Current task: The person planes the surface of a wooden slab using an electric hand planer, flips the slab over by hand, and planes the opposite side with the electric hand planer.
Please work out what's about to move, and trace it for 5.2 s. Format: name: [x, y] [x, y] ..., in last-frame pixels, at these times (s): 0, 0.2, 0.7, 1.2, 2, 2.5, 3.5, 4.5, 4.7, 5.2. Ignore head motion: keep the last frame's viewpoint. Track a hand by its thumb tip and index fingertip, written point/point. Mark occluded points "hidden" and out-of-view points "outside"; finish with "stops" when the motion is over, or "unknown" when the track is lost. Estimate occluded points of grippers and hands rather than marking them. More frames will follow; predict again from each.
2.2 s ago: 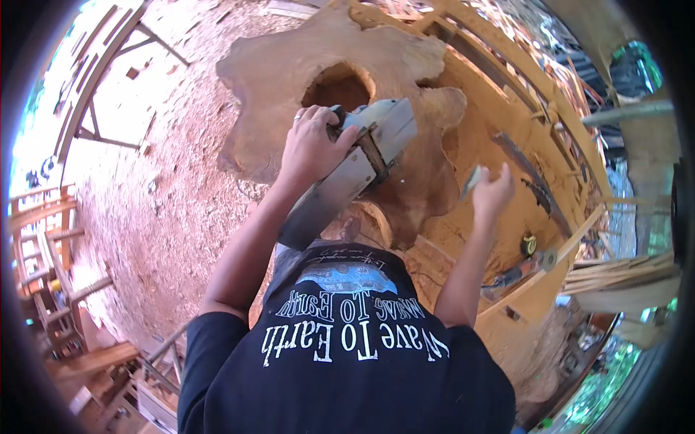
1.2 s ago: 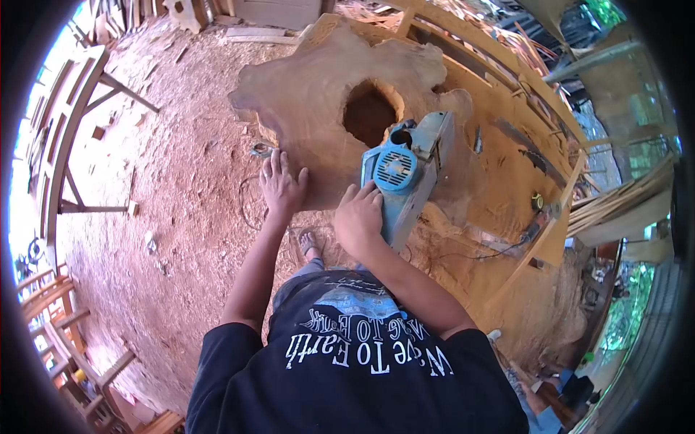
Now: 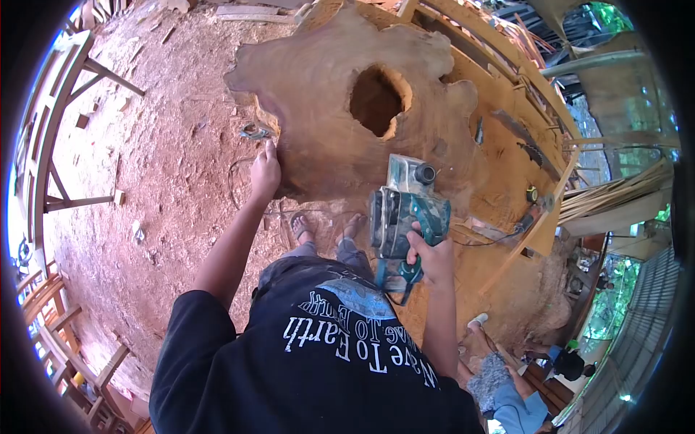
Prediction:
teal electric hand planer: [408, 220] [393, 213] [330, 123] [303, 44] [326, 134] [280, 63] [315, 130] [324, 147] [325, 148] [246, 79]
left hand: [269, 141]/[269, 153] [262, 143]/[263, 150] [261, 146]/[265, 154] [263, 146]/[264, 154] [262, 149]/[264, 156] [262, 149]/[266, 158] [245, 153]/[249, 163] [238, 157]/[239, 165] [241, 155]/[247, 164] [245, 153]/[249, 163]
right hand: [409, 234]/[414, 234] [394, 223]/[398, 226] [332, 123]/[335, 121] [302, 37]/[306, 39] [333, 150]/[346, 137] [286, 55]/[292, 50] [326, 134]/[328, 121] [343, 151]/[343, 132] [346, 154]/[346, 136] [239, 61]/[246, 55]

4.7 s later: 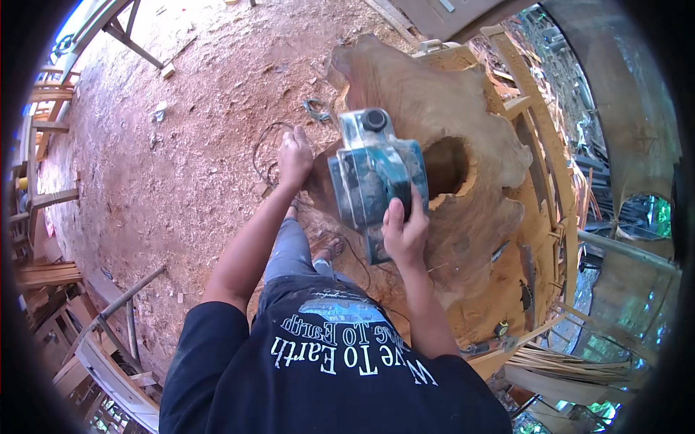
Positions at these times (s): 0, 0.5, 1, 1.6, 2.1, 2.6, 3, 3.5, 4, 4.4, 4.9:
teal electric hand planer: [378, 181] [358, 68] [387, 160] [392, 99] [391, 82] [413, 235] [426, 137] [427, 173] [436, 269] [471, 227] [466, 292]
left hand: [299, 126]/[296, 137] [303, 127]/[298, 138] [302, 129]/[294, 136] [306, 128]/[296, 134] [303, 127]/[297, 135] [309, 128]/[296, 134] [309, 128]/[300, 136] [315, 131]/[299, 134] [391, 108]/[380, 80] stops
right hand: [392, 201]/[402, 184] [367, 47]/[374, 46] [399, 169]/[412, 151] [404, 89]/[406, 86] [399, 64]/[408, 63] [408, 274]/[430, 255] [433, 130]/[439, 128] [438, 174]/[451, 164] [431, 301]/[450, 287] [475, 241]/[487, 232] [460, 313]/[471, 308]

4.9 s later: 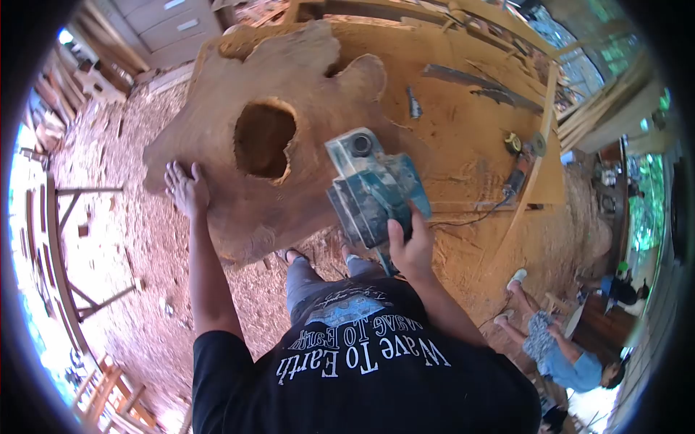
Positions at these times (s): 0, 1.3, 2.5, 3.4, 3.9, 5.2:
teal electric hand planer: [378, 195] [454, 219] [471, 119] stops
irregular wooden slab with a hole: [277, 150] [277, 150] [277, 150] [266, 161] [248, 157] outside
left hand: [194, 164]/[172, 162] [203, 171]/[182, 169] [197, 263]/[212, 245] [184, 253]/[202, 248] [110, 273]/[147, 252] unknown
right hand: [390, 220]/[405, 199] [461, 232]/[463, 218] [425, 195]/[422, 202] [422, 216]/[413, 212] [485, 215]/[461, 203] outside

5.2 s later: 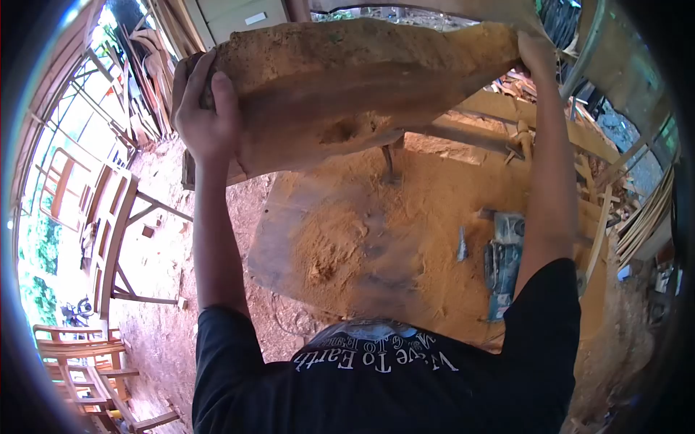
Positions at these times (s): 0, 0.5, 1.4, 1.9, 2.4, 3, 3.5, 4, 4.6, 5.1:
irregular wooden slab with a hole: [342, 103] [344, 99] [322, 100] [289, 127] [250, 162] [257, 213] [333, 218] [263, 186] [223, 206] [209, 241]
left hand: [219, 77]/[211, 56] [156, 128]/[155, 99] [185, 25]/[198, 15] unknown
right hand: [520, 29]/[518, 54] [510, 44]/[524, 60] [487, 20]/[492, 39] unknown

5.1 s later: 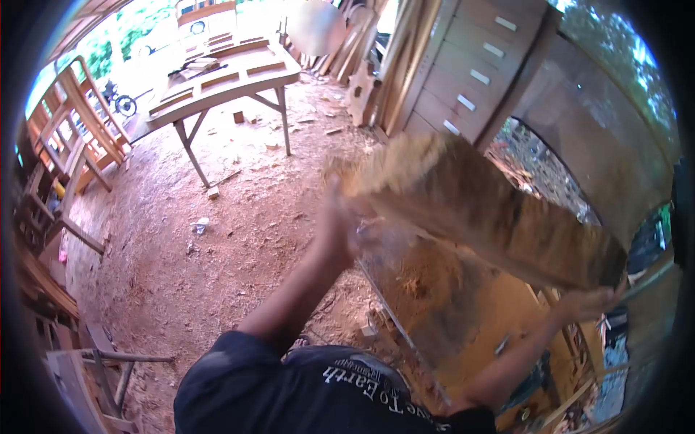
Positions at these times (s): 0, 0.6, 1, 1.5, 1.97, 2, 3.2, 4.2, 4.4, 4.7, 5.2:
teal electric hand planer: [532, 378] [532, 378] [532, 378] [532, 378] [532, 378] [532, 378] [523, 376] [465, 391] [464, 373] [466, 359] [467, 362]
irregular wooden slab with a hole: [478, 212] [454, 307] [393, 321] [384, 317] [423, 290] [427, 287] [443, 283] stops
left hand: [337, 172]/[375, 194] [381, 303]/[423, 317] [306, 315]/[321, 319] [296, 321]/[308, 324] [342, 298]/[349, 300] [347, 295]/[354, 298] [410, 317]/[402, 288] [371, 272]/[352, 280] stops
right hand: [615, 292]/[624, 272] [523, 406]/[525, 391] [418, 430]/[414, 412] [397, 431]/[396, 416] [451, 389]/[461, 390] [454, 382]/[465, 383] [520, 389]/[529, 392] [466, 408]/[467, 404] [467, 385]/[469, 383] [472, 366]/[473, 365] [470, 372]/[479, 361]

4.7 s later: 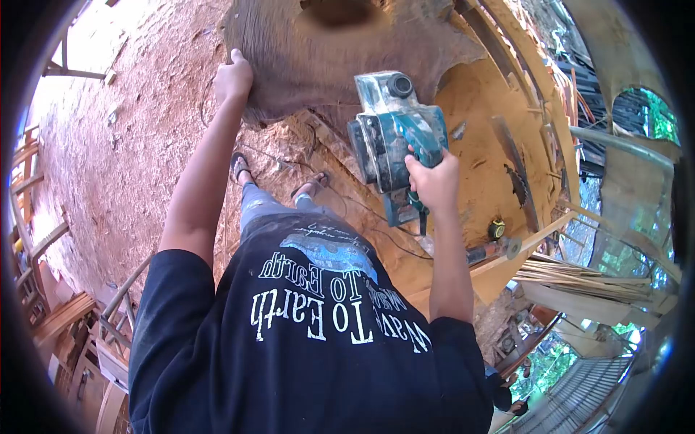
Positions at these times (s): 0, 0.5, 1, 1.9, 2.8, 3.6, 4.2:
teal electric hand planer: [397, 144] [395, 144] [404, 171] [400, 151] [392, 131] [392, 177] [360, 110]
right hand: [409, 157]/[412, 155] [404, 166]/[420, 149] [414, 198]/[424, 188] [411, 170]/[428, 153] [406, 147]/[418, 135] [405, 205]/[414, 193] [368, 122]/[380, 108]

